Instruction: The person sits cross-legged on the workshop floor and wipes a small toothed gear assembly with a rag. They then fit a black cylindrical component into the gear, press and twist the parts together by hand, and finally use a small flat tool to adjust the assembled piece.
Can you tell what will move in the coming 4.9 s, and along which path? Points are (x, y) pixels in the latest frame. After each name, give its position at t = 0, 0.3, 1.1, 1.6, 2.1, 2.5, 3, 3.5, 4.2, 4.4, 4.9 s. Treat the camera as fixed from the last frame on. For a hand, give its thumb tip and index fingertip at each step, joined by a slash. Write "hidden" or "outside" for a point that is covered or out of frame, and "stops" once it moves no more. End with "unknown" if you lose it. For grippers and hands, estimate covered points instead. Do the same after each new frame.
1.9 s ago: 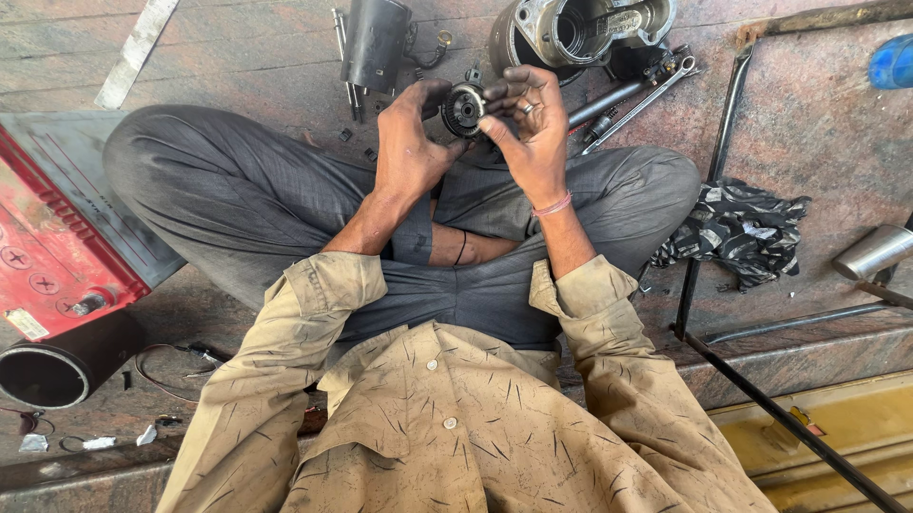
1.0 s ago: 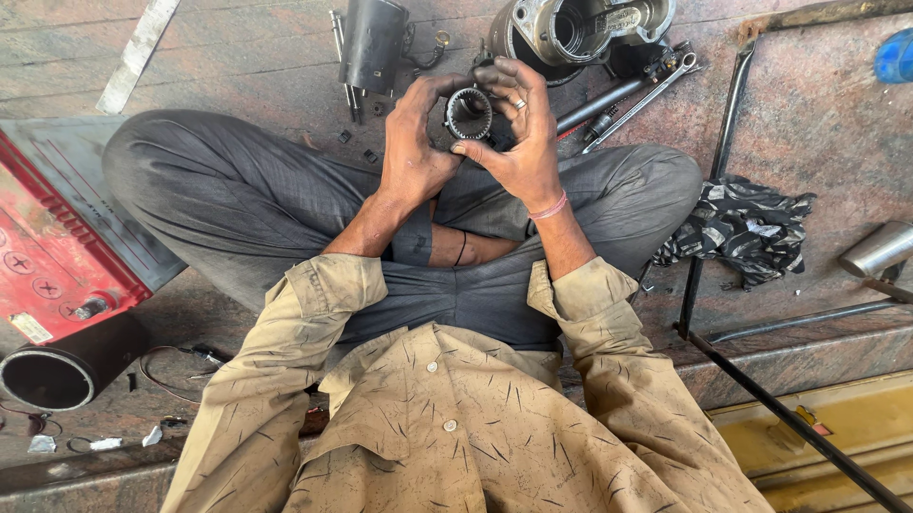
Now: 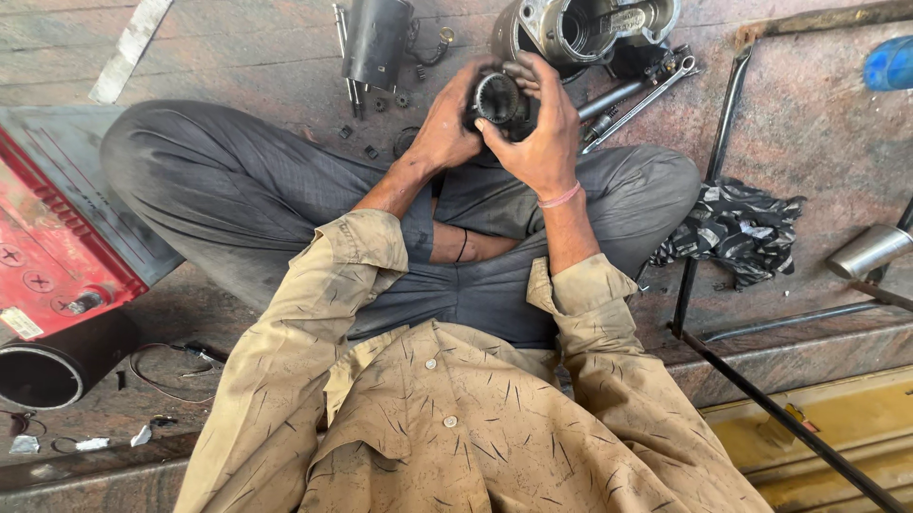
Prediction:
black cylindrical drive assembly with lever: (482, 105) (507, 110) (468, 108) (467, 109) (470, 109) (473, 109) (475, 105) (472, 103) (473, 100) (475, 103) (469, 115)
toothed metal ring gear: (496, 98) (498, 100) (491, 114) (486, 115) (483, 112) (485, 112) (504, 111) (515, 111) (509, 104) (507, 107) (491, 113)
left hand: (505, 124)/(514, 36) (531, 107)/(526, 34) (487, 144)/(481, 38) (476, 141)/(478, 27) (465, 130)/(487, 13) (470, 131)/(491, 4) (467, 133)/(490, 5) (469, 131)/(489, 5) (503, 122)/(449, 56) (505, 121)/(448, 71) (491, 134)/(449, 89)
right hand: (480, 123)/(522, 53) (482, 123)/(524, 52) (481, 138)/(512, 62) (477, 144)/(497, 71) (476, 145)/(487, 73) (476, 144)/(485, 76) (485, 129)/(500, 88) (501, 112)/(519, 106) (479, 125)/(520, 77) (467, 129)/(512, 73) (459, 143)/(498, 82)

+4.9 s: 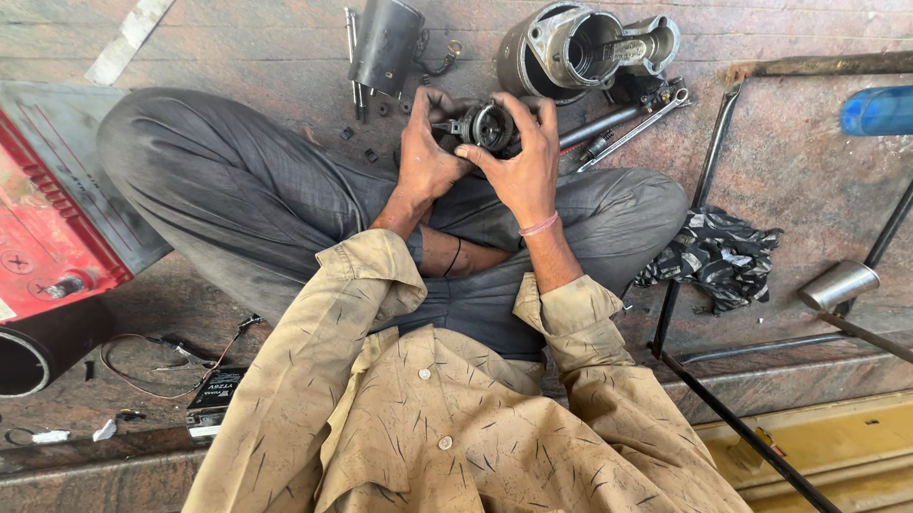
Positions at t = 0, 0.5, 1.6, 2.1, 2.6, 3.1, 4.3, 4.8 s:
toothed metal ring gear: (491, 127) (489, 130) (485, 129) (491, 138) (492, 122) (483, 129) (478, 122) (470, 120)
right hand: (457, 153)/(499, 98) (455, 155)/(500, 104) (477, 170)/(478, 103) (491, 172)/(476, 121) (472, 135)/(505, 95) (480, 165)/(485, 93) (493, 126)/(502, 92) (502, 110)/(505, 90)

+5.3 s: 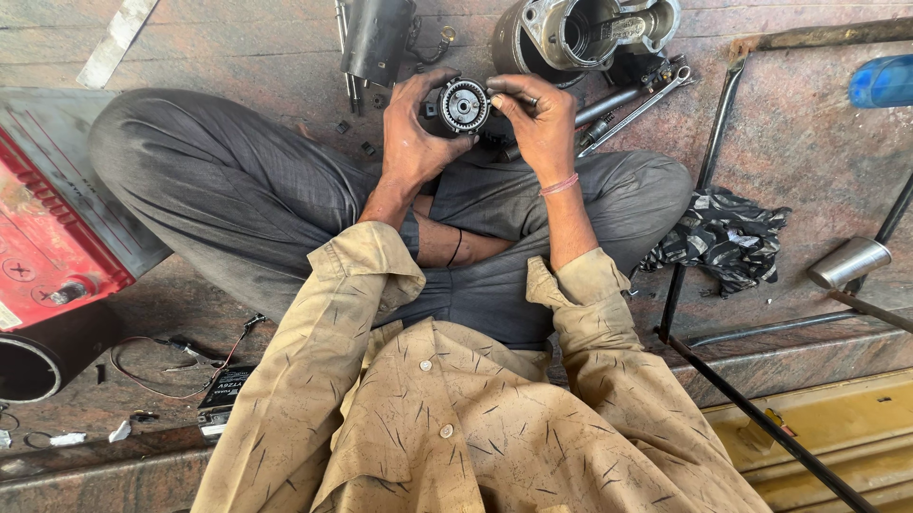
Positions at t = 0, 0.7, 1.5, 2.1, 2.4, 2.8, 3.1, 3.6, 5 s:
toothed metal ring gear: (464, 105) (464, 104) (456, 108) (456, 111) (457, 111) (456, 115) (456, 114) (457, 119) (458, 124)
left hand: (475, 138)/(456, 70) (473, 142)/(456, 67) (453, 147)/(453, 71) (455, 148)/(454, 74) (454, 150)/(454, 75) (450, 151)/(453, 80) (452, 150)/(455, 75) (438, 144)/(457, 81) (431, 147)/(449, 81)
right hand: (493, 95)/(490, 78) (494, 95)/(492, 84) (488, 104)/(485, 90) (488, 104)/(486, 93) (487, 106)/(484, 91) (486, 107)/(480, 92) (486, 107)/(479, 92) (569, 101)/(567, 86) (395, 188)/(379, 176)

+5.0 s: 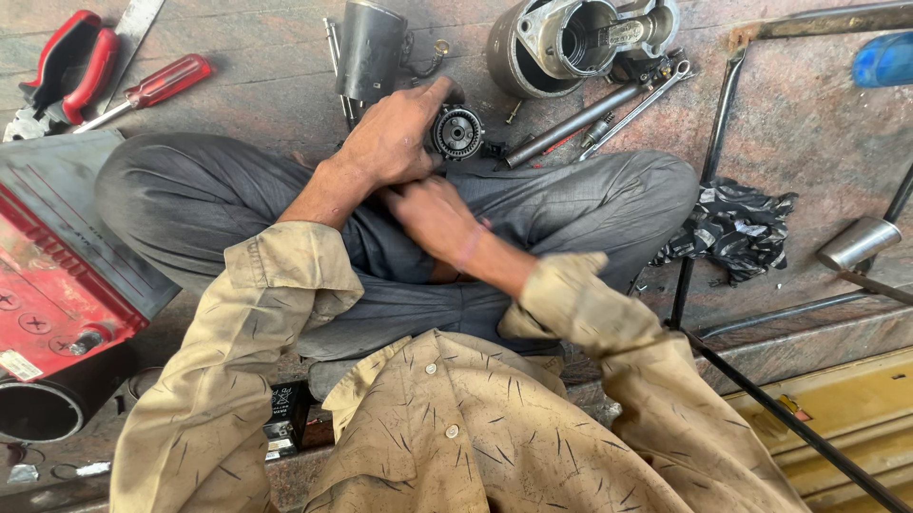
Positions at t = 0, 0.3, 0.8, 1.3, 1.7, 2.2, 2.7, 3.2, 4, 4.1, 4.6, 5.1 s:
black cylindrical drive assembly with lever: (454, 135) (454, 135) (453, 135) (454, 136) (454, 137) (452, 138) (452, 134) (453, 134) (455, 134) (455, 131) (487, 140) (491, 140)
toothed metal ring gear: (456, 133) (457, 132) (456, 132) (456, 133) (456, 134) (455, 134) (455, 129) (456, 131) (457, 132) (457, 130) (488, 137) (495, 136)
left hand: (430, 157)/(444, 90) (430, 153)/(449, 89) (448, 157)/(452, 97) (447, 154)/(451, 97) (442, 158)/(448, 101) (451, 152)/(449, 101) (448, 154)/(447, 100) (450, 163)/(448, 96) (451, 162)/(452, 99) (451, 161)/(453, 97) (472, 170)/(481, 99) (373, 32)/outside
right hand: (397, 200)/(380, 189) (489, 169)/(490, 152) (484, 136)/(490, 120) (489, 134)/(486, 121) (487, 134)/(488, 122) (485, 136)/(487, 125) (484, 129)/(483, 123) (487, 134)/(485, 124) (463, 132)/(463, 102) (462, 133)/(463, 104) (500, 116)/(493, 99) (488, 113)/(488, 106)

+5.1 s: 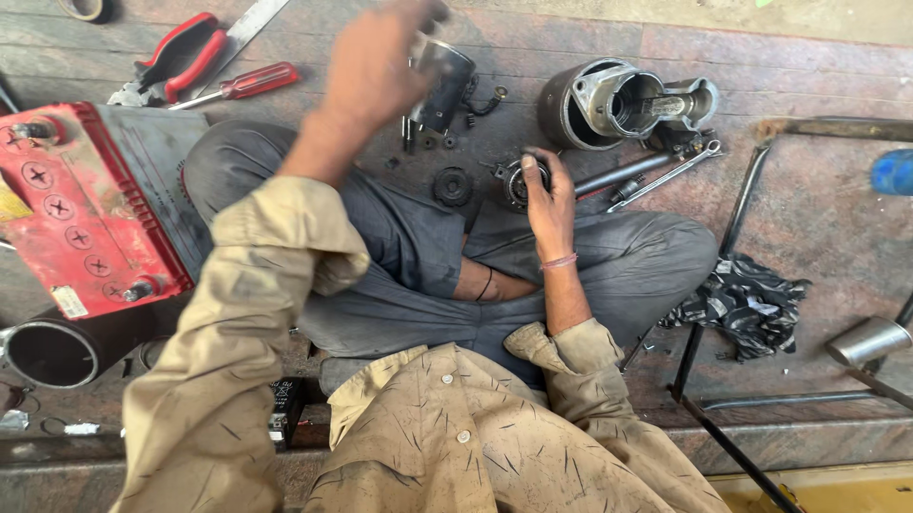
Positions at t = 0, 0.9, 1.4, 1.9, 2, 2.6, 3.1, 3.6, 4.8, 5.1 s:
left hand: (439, 71)/(437, 31) (410, 172)/(403, 163) (490, 145)/(486, 127) (518, 155)/(513, 138) (519, 159)/(514, 139) (511, 156)/(518, 142) (510, 155)/(518, 138) (504, 172)/(521, 140) (443, 103)/(454, 90) (471, 113)/(480, 101)
right hand: (526, 158)/(527, 152) (516, 151)/(511, 145) (524, 147)/(512, 146) (536, 143)/(519, 142) (536, 143)/(520, 142) (541, 143)/(524, 144) (532, 143)/(522, 146) (534, 143)/(528, 144) (601, 146)/(550, 141) (600, 141)/(551, 135)

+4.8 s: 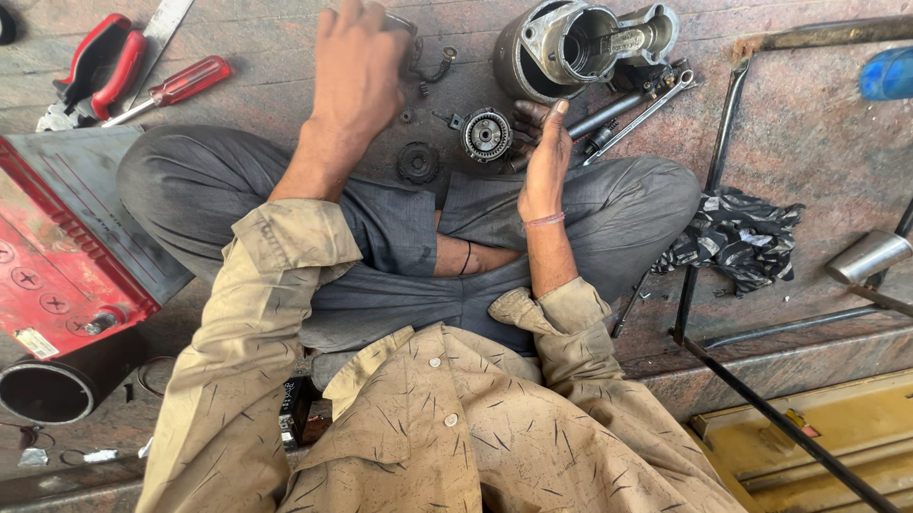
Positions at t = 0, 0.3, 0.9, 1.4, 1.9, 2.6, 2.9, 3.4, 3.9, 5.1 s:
left hand: (397, 74)/(406, 58) (428, 80)/(436, 65) (429, 76)/(428, 69) (422, 91)/(429, 81) (429, 90)/(428, 82) (477, 161)/(484, 121) (475, 158)/(483, 115) (465, 150)/(487, 111) (428, 92)/(432, 75) (407, 113)/(408, 93)
right hand: (570, 94)/(517, 97) (568, 89)/(517, 91) (565, 83)/(515, 87) (566, 85)/(515, 90) (566, 84)/(517, 87) (537, 95)/(499, 94) (537, 104)/(497, 103) stops

